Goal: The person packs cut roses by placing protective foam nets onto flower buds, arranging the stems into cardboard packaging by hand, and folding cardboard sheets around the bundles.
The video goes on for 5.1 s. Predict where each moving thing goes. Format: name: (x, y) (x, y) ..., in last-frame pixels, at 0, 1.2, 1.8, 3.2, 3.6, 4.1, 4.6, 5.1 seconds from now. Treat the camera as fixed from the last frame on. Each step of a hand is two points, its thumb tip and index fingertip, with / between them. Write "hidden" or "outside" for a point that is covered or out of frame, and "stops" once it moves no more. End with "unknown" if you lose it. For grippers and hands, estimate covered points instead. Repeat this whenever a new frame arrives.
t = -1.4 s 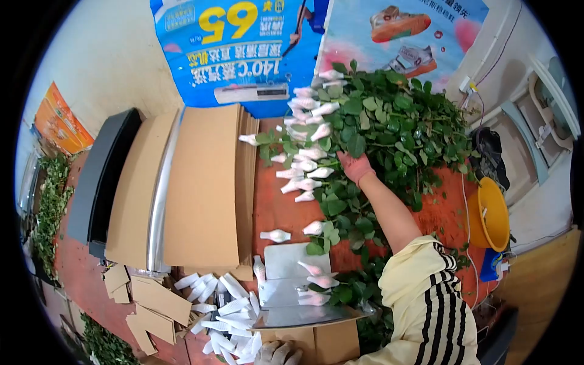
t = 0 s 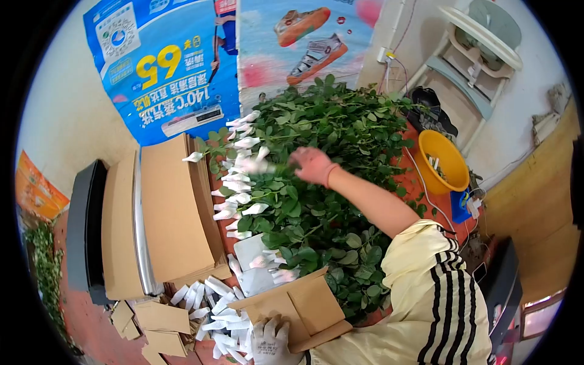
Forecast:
bunch of roses with white foam nets: (297, 171) (281, 183) (336, 152) (358, 157) (424, 122) (517, 138) (435, 256) (352, 288)
left hand: (299, 347)/(287, 322) (297, 347)/(286, 320) (313, 349)/(298, 307) (289, 161)/(295, 165) (267, 165)/(282, 168) (212, 164)/(225, 160) (149, 231)/(143, 214) (308, 358)/(301, 340)
right hand: (295, 172)/(292, 159) (281, 189)/(275, 175) (340, 161)/(335, 131) (354, 160)/(353, 142) (430, 119)/(432, 107) (536, 146)/(539, 140) (413, 289)/(415, 280) (304, 314)/(301, 305)

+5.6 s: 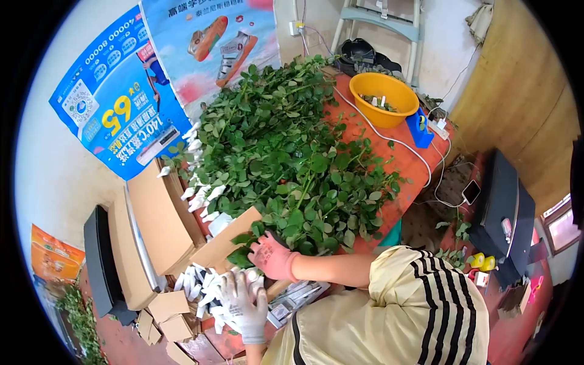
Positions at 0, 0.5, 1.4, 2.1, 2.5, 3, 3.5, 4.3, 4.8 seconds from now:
bunch of roses with white foam nets: (286, 230) (275, 234) (286, 236) (290, 237) (285, 236) (283, 241) stops
left hand: (260, 291)/(240, 274) (257, 297)/(238, 278) (244, 297)/(225, 278) (251, 283)/(245, 270) (238, 286)/(228, 269) (241, 294)/(236, 280) (236, 287)/(234, 275) (248, 283)/(246, 272) (246, 300)/(245, 293)
right hand: (263, 263)/(257, 255) (263, 264)/(258, 256) (279, 268)/(269, 245) (279, 274)/(266, 256) (279, 268)/(266, 250) (281, 271)/(268, 258) (283, 271)/(268, 266) (290, 268)/(271, 266) (282, 261)/(262, 258)

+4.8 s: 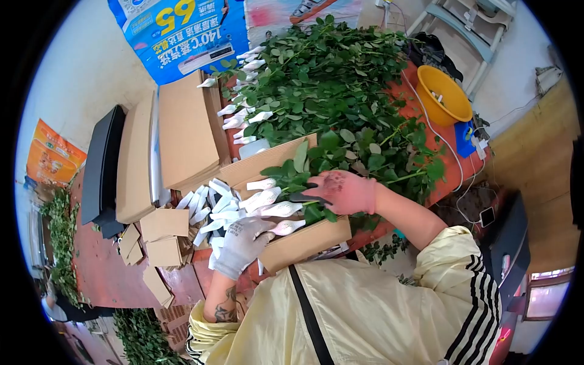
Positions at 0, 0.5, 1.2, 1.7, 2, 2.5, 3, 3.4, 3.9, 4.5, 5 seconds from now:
bunch of roses with white foam nets: (335, 182) (364, 183) (348, 181) (356, 175) (353, 177) (325, 175) (344, 174) (352, 177) (342, 173) (359, 175) (359, 175)
single rose with white foam net: hidden hidden hidden hidden hidden hidden hidden hidden hidden (329, 170) (366, 132)
left hand: (270, 236)/(272, 227) (280, 236)/(276, 214) (292, 243)/(284, 223) (291, 242)/(282, 223) (291, 241)/(281, 223) (291, 243)/(282, 225) (296, 240)/(284, 217) (296, 241)/(286, 219) (297, 240)/(286, 217) (305, 235)/(288, 207) (303, 235)/(286, 209)
right hand: (327, 203)/(304, 193) (298, 209)/(302, 207) (313, 209)/(300, 200) (318, 203)/(311, 198) (310, 205)/(304, 200) (311, 208)/(297, 203) (321, 185)/(317, 184) (298, 194)/(298, 191) (306, 196)/(305, 195) (288, 188)/(284, 181) (329, 160)/(334, 134)

